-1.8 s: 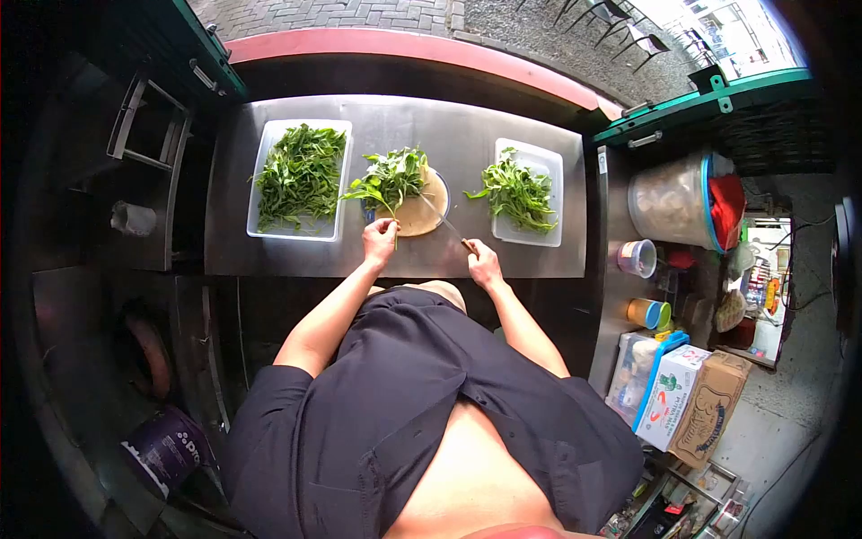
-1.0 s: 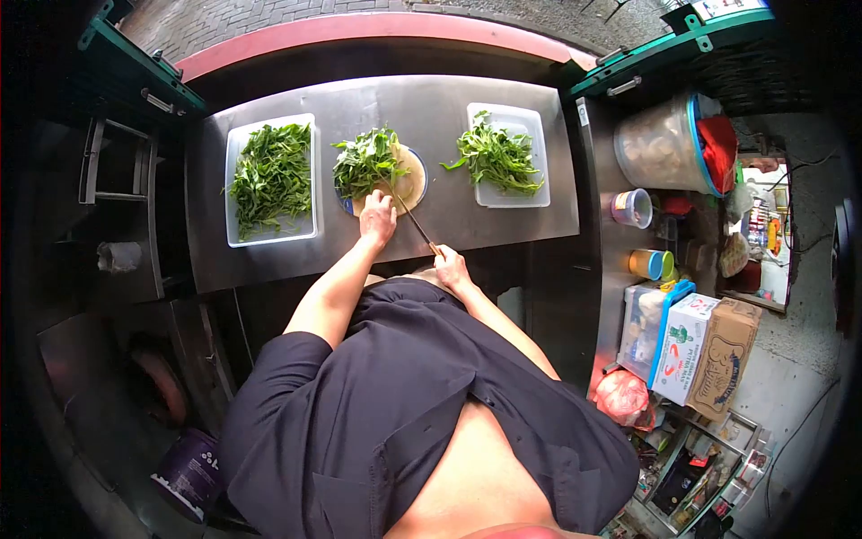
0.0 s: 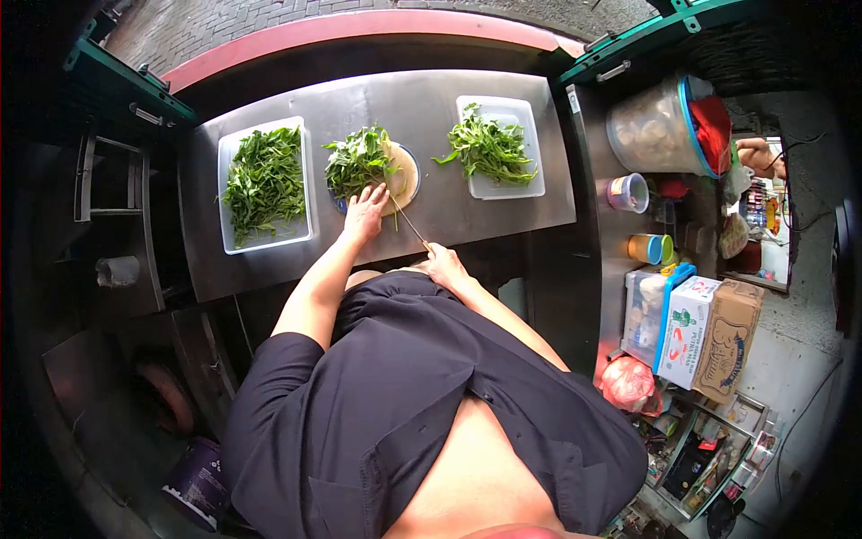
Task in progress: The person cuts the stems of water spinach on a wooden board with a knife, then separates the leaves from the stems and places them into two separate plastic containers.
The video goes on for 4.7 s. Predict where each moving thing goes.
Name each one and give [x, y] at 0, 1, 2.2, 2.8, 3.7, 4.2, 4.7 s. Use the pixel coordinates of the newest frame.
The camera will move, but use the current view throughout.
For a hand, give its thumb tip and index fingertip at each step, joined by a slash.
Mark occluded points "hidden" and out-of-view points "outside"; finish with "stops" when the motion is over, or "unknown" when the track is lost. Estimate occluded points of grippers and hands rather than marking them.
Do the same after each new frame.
kitchen knife: [411, 225] [425, 209] [429, 211] [425, 214] [408, 221] stops
water spinach stalk: [393, 206] [393, 202] [383, 188] [383, 211] stops
left hand: [373, 217]/[386, 192] [383, 219]/[391, 191] [387, 203]/[381, 202] [383, 218]/[379, 218] [382, 227]/[380, 200] [383, 226]/[384, 200] [374, 221]/[385, 198]
right hand: [428, 256]/[428, 250] [442, 236]/[441, 223] [445, 234]/[444, 222] [439, 237]/[439, 224] [426, 246]/[425, 238] stops

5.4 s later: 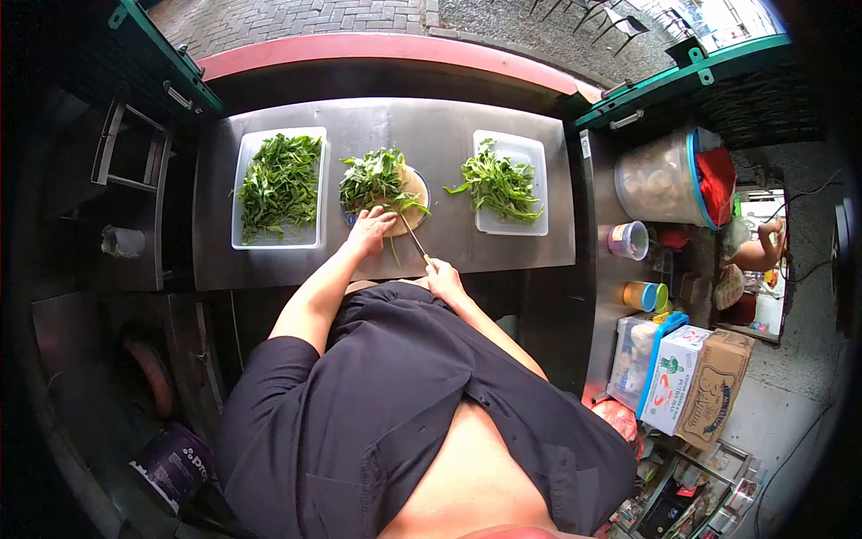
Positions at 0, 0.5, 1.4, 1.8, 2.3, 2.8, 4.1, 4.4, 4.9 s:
kitchen knife: [415, 240] [416, 241] [414, 248] [413, 248] [418, 249] [426, 237] [424, 231] [420, 232] [429, 222]
left hand: [375, 238]/[395, 219] [373, 240]/[396, 222] [369, 241]/[393, 223] [369, 243]/[394, 223] [368, 243]/[393, 224] [388, 235]/[391, 224] [385, 223]/[378, 223] [379, 214]/[376, 212] [385, 214]/[382, 213]
right hand: [427, 266]/[427, 261] [428, 265]/[427, 260] [428, 271]/[428, 269] [427, 270]/[427, 272] [433, 274]/[432, 268] [440, 263]/[439, 252] [437, 254]/[436, 248] [432, 252]/[432, 247] [441, 246]/[443, 237]

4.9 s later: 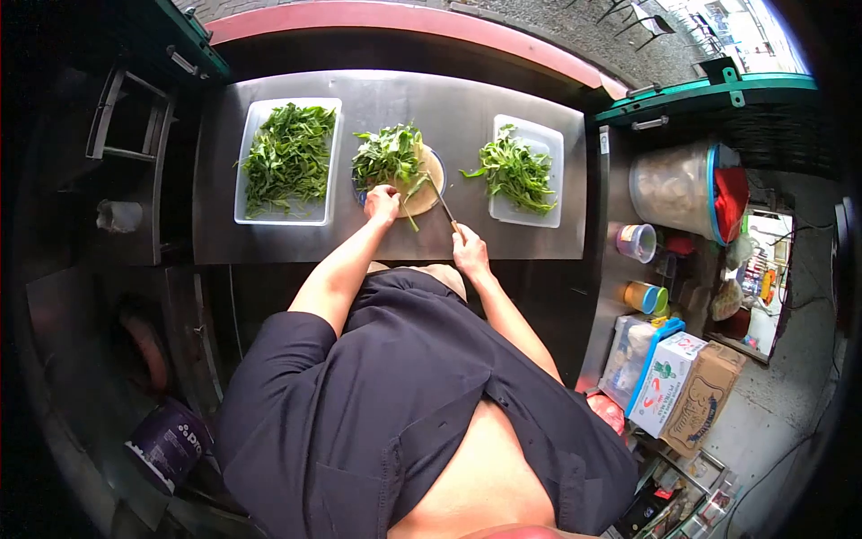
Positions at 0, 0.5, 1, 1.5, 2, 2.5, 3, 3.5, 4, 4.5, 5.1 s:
kitchen knife: [444, 208] [420, 222] [418, 221] [420, 223] [430, 223] [434, 213] [434, 218] [432, 216] [424, 226] stops
left hand: [398, 194]/[394, 192] [396, 195]/[392, 193] [393, 195]/[392, 192] [392, 194]/[391, 192] [392, 196]/[388, 195] [393, 210]/[387, 211] [398, 198]/[391, 196] [400, 201]/[393, 200] [402, 201]/[394, 200] [390, 206]/[399, 194] [387, 207]/[399, 195]
right hand: [455, 233]/[458, 224] [438, 246]/[438, 238] [437, 242]/[436, 240] [438, 243]/[439, 244] [444, 247]/[445, 242] [447, 235]/[447, 229] [448, 242]/[448, 233] [445, 246]/[446, 236] [437, 250]/[437, 243] [440, 246]/[440, 244] [434, 251]/[434, 251]

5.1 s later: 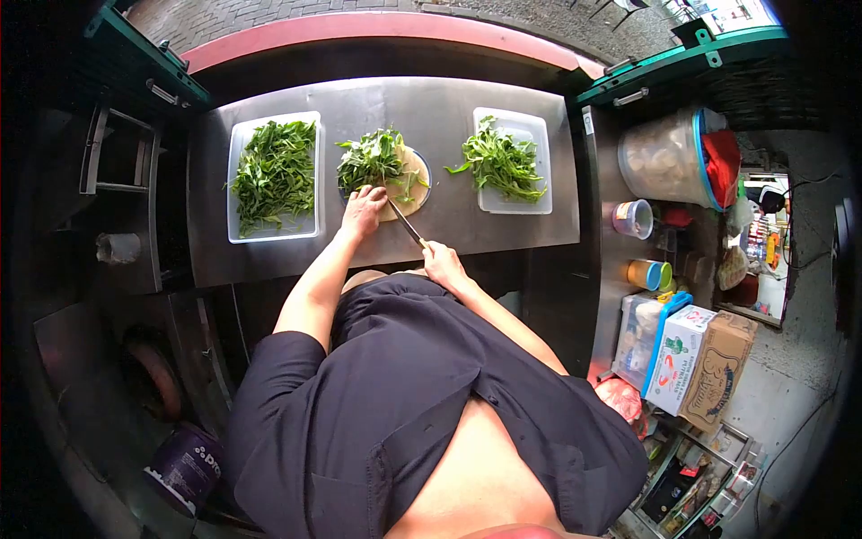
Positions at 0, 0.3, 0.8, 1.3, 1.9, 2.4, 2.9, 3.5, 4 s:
kitchen knife: [409, 228] [407, 229] [413, 228] [425, 220] [430, 213] [412, 229] stops
water spinach stalk: [387, 197] [385, 195] [387, 196] [392, 195] [393, 199] [386, 226] [390, 223] [397, 231] [397, 224]
left hand: [375, 212]/[386, 198] [373, 215]/[386, 198] [374, 213]/[386, 199] [387, 214]/[384, 203] [393, 208]/[391, 205] [383, 215]/[381, 213] [392, 219]/[387, 209] [391, 209]/[386, 208] [389, 204]/[383, 207]
right hand: [425, 249]/[426, 249] [421, 249]/[423, 251] [429, 252]/[430, 250] [439, 241]/[438, 235] [444, 234]/[443, 227] [430, 251]/[430, 243] stops

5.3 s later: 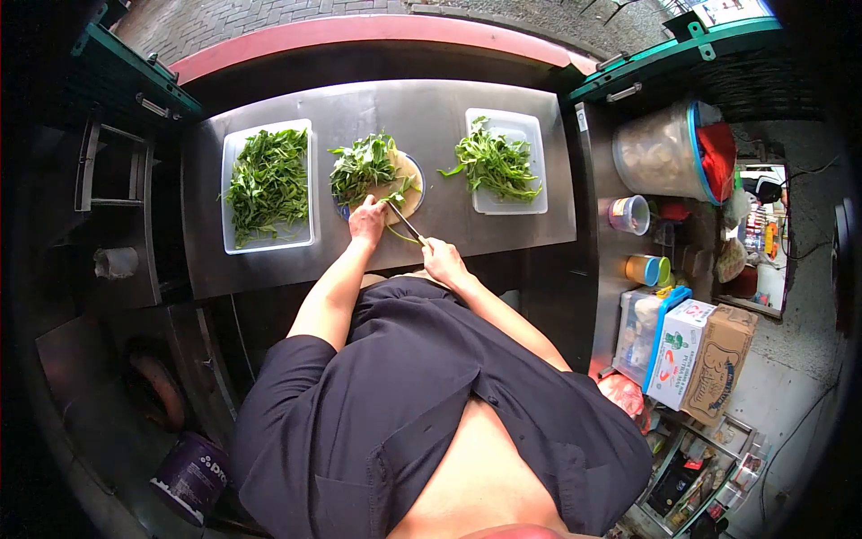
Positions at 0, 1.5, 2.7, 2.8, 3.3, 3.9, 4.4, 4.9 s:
left hand: [384, 210]/[384, 210] [380, 209]/[381, 207] [379, 209]/[375, 207] [378, 209]/[374, 209] [367, 202]/[363, 200] [379, 216]/[378, 206] [387, 238]/[383, 211] [387, 245]/[384, 214]
right hand: [425, 246]/[426, 247] [421, 243]/[423, 245] [426, 246]/[426, 240] [425, 247]/[424, 240] [433, 244]/[432, 234] [437, 251]/[437, 244] [444, 246]/[442, 239] [442, 241]/[443, 239]

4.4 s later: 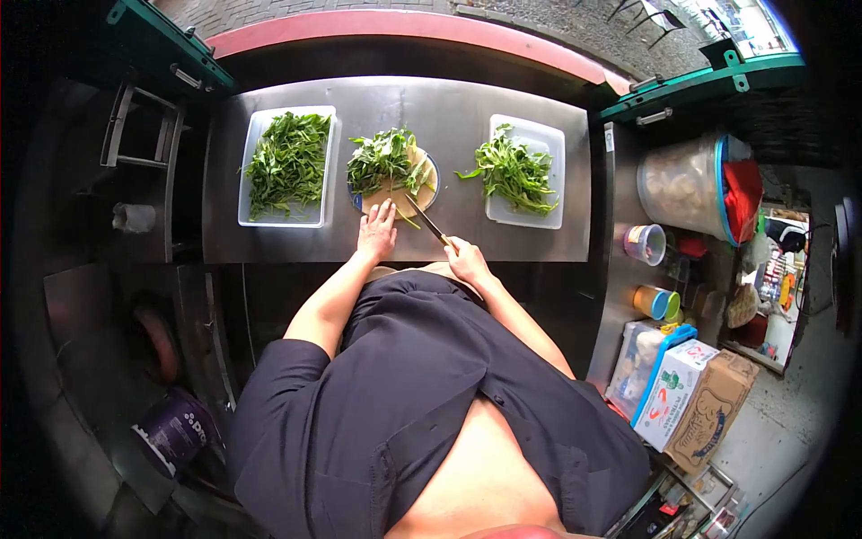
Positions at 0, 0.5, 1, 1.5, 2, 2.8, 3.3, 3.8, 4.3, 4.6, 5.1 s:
kitchen knife: [430, 224] [430, 224] [437, 224] [430, 214] [418, 208] [421, 220] stops
left hand: [394, 231]/[394, 205] [393, 238]/[394, 207] [386, 239]/[395, 209] [381, 235]/[395, 204] [374, 234]/[386, 202] [381, 228]/[387, 201] stops
right hand: [447, 247]/[447, 240] [447, 241]/[448, 240] [454, 242]/[452, 235] [447, 235]/[445, 226] [433, 232]/[435, 223] [439, 240]/[439, 231] [443, 233]/[441, 224] [444, 239]/[445, 241] [445, 231]/[445, 230] [442, 234]/[443, 232] [439, 229]/[442, 227]

